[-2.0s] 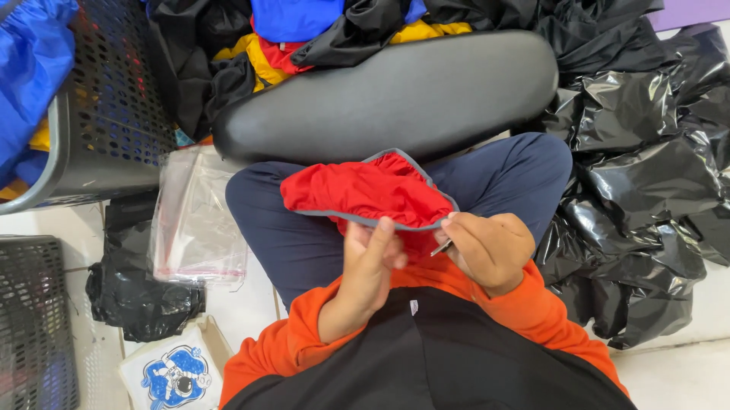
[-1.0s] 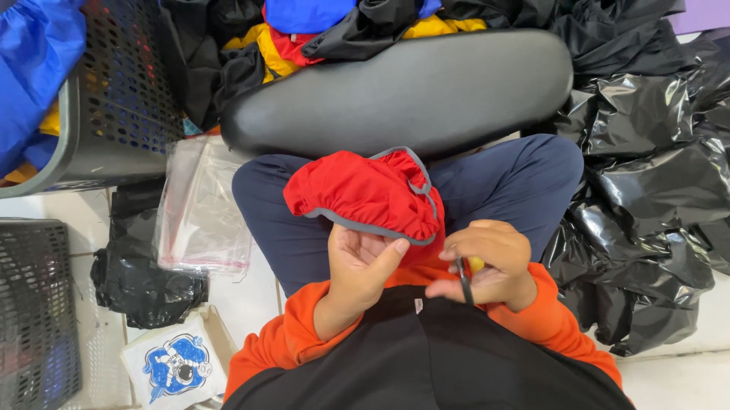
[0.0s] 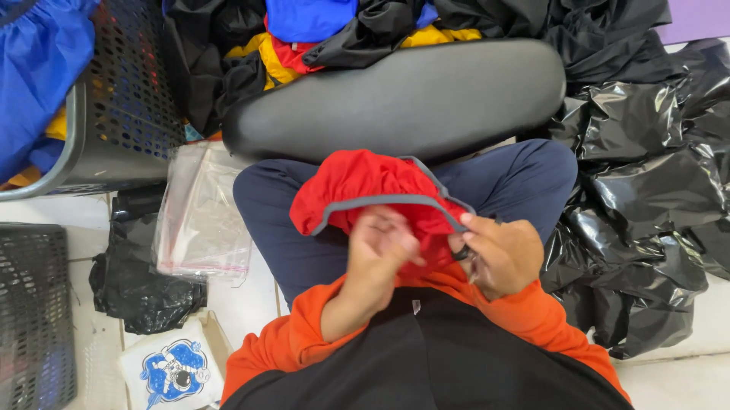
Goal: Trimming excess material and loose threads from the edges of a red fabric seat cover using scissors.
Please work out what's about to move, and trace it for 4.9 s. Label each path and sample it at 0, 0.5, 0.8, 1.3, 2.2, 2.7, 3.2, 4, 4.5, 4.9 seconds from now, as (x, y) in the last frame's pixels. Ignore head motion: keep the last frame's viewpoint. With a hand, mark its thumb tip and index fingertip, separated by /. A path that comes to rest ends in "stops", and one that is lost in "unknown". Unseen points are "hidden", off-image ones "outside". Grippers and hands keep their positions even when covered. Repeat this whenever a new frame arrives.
red fabric seat cover with gray trim: (376, 196) (368, 194) (361, 205) (360, 185) (358, 192) (353, 195) (390, 191) (385, 192) (394, 194) (404, 198)
black-handled scissors: (465, 255) (435, 257) (452, 250) (439, 261) (473, 242) (477, 247) (505, 239) (517, 225) (449, 245) (439, 275)
left hand: (415, 239)/(399, 218) (418, 224)/(417, 221) (407, 229)/(414, 219) (428, 232)/(381, 178) (401, 230)/(357, 175) (372, 230)/(332, 187) (361, 208)/(319, 173) (386, 224)/(346, 189) (379, 229)/(345, 196) (409, 249)/(393, 192)
right hand: (456, 243)/(465, 234) (436, 242)/(432, 238) (438, 226)/(446, 221) (432, 229)/(432, 232) (437, 249)/(452, 231) (451, 231)/(458, 228) (496, 210)/(506, 212) (476, 211)/(494, 206) (417, 226)/(427, 223) (415, 252)/(421, 253)

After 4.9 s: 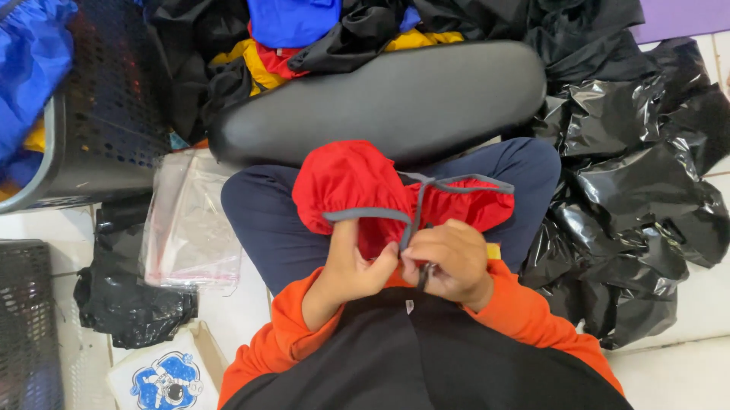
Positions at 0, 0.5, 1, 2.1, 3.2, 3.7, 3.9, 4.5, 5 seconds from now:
red fabric seat cover with gray trim: (388, 199) (390, 213) (357, 205) (379, 204) (380, 202) (375, 201) (377, 202) (384, 208) (393, 210)
black-handled scissors: (425, 273) (476, 199) (488, 210) (475, 271) (466, 260) (460, 254) (464, 253) (464, 248) (484, 260)
left hand: (395, 249)/(377, 194) (381, 233)/(363, 189) (290, 190)/(269, 175) (407, 233)/(405, 232) (418, 245)/(423, 245) (408, 233)/(415, 239) (407, 231)/(414, 242) (389, 230)/(386, 225) (417, 254)/(404, 249)
right hand: (401, 252)/(406, 252) (461, 206)/(468, 190) (468, 224)/(471, 209) (445, 283)/(456, 256) (457, 262)/(467, 252) (455, 255)/(460, 247) (448, 254)/(461, 243) (440, 251)/(445, 243) (453, 275)/(465, 260)

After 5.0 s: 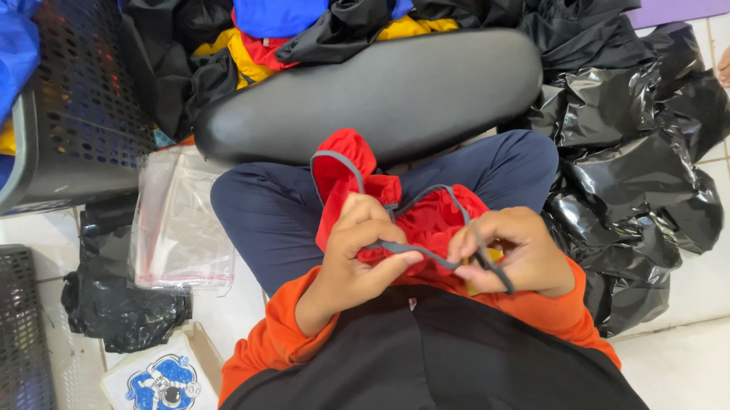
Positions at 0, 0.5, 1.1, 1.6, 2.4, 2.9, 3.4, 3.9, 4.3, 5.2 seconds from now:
red fabric seat cover with gray trim: (394, 207) (380, 225) (386, 215) (364, 204) (374, 221) (380, 220) (365, 186) (376, 193) (393, 212) (403, 199)
black-handled scissors: (486, 257) (505, 241) (483, 233) (476, 236) (482, 234) (498, 248) (497, 203) (469, 242) (479, 247) (502, 203)
left hand: (420, 254)/(405, 248) (323, 203)/(325, 210) (415, 257)/(368, 190) (405, 246)/(404, 236) (304, 210)/(299, 213) (307, 207)/(293, 179) (438, 289)/(437, 221) (407, 252)/(404, 251) (365, 225)/(358, 228) (330, 202)/(354, 218)
right hand: (455, 273)/(467, 257) (475, 259)/(481, 241) (450, 256)/(461, 231) (444, 262)/(453, 238) (461, 259)/(460, 219) (471, 276)/(470, 231) (466, 214)/(477, 177) (446, 262)/(439, 219) (463, 272)/(455, 235) (482, 199)/(490, 196)

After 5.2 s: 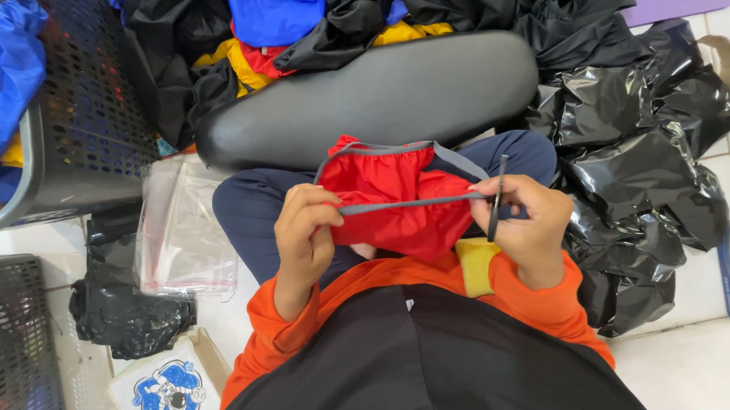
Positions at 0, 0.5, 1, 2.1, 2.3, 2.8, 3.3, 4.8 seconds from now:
red fabric seat cover with gray trim: (397, 199) (409, 203) (411, 192) (362, 189) (362, 189) (359, 192) (368, 194) (370, 189)
black-handled scissors: (497, 202) (552, 229) (519, 222) (450, 241) (445, 248) (451, 248) (443, 289) (440, 239)
left hand: (323, 203)/(348, 219) (352, 268)/(352, 277) (361, 207)/(367, 205) (393, 247)/(354, 178) (386, 246)/(344, 177) (390, 254)/(344, 179) (391, 242)/(324, 179) (405, 241)/(347, 176)
right hand: (477, 198)/(485, 194) (515, 219)/(538, 212) (480, 200)/(506, 202) (421, 231)/(431, 234) (416, 241)/(432, 240) (418, 253)/(438, 249) (416, 269)/(432, 272) (441, 251)/(452, 231)

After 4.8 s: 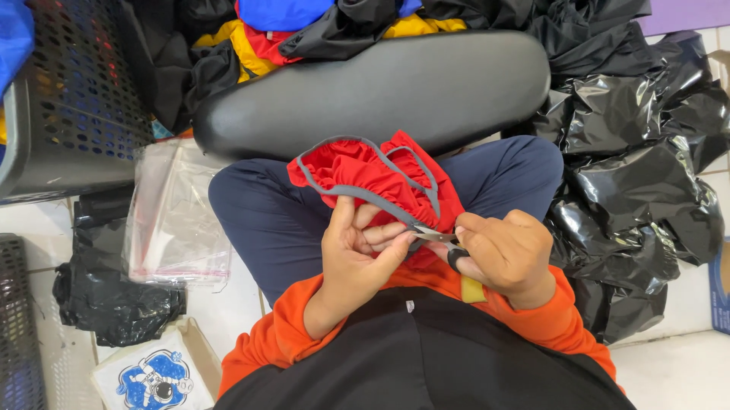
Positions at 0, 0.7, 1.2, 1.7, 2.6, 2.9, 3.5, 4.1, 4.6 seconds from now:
red fabric seat cover with gray trim: (379, 186) (375, 185) (374, 185) (372, 184) (367, 185) (366, 190) (345, 191) (380, 191) (391, 188)
black-handled scissors: (448, 240) (443, 232) (448, 230) (444, 234) (437, 234) (460, 241) (433, 223) (483, 211) (516, 182)
left hand: (411, 240)/(355, 171) (409, 234)/(343, 169) (407, 235)/(341, 172) (407, 236)/(341, 171) (400, 235)/(346, 171) (389, 242)/(328, 169) (321, 233)/(259, 172) (341, 201)/(290, 150) (364, 217)/(329, 168)
right hand: (449, 253)/(459, 233) (449, 243)/(456, 226) (439, 230)/(458, 223) (442, 240)/(452, 227) (439, 240)/(447, 228) (423, 237)/(466, 227) (416, 233)/(416, 201) (449, 219)/(467, 194) (485, 190)/(496, 168)

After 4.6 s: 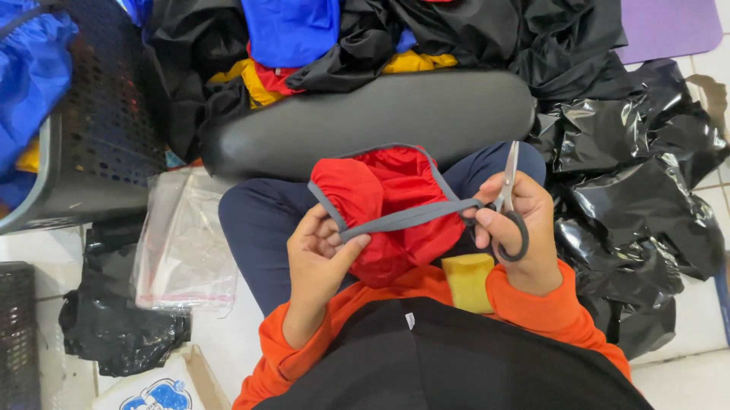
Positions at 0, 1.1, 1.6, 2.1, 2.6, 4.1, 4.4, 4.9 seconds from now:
red fabric seat cover with gray trim: (390, 211) (393, 215) (390, 223) (396, 221) (399, 223) (390, 225) (394, 224) (400, 226)
black-handled scissors: (505, 202) (483, 225) (482, 288) (480, 278) (482, 287) (483, 275) (467, 282) (463, 282)
left hand: (366, 238)/(333, 194) (442, 274)/(435, 262) (436, 278)/(424, 270) (441, 276)/(435, 269) (430, 271)/(439, 273) (415, 266)/(415, 267) (414, 268)/(415, 274) (419, 274)/(419, 279)
right hand: (477, 210)/(487, 189) (463, 247)/(464, 218) (451, 304)/(476, 274) (457, 307)/(469, 270) (458, 306)/(490, 277) (449, 296)/(483, 266) (440, 293)/(468, 269) (451, 284)/(463, 270)

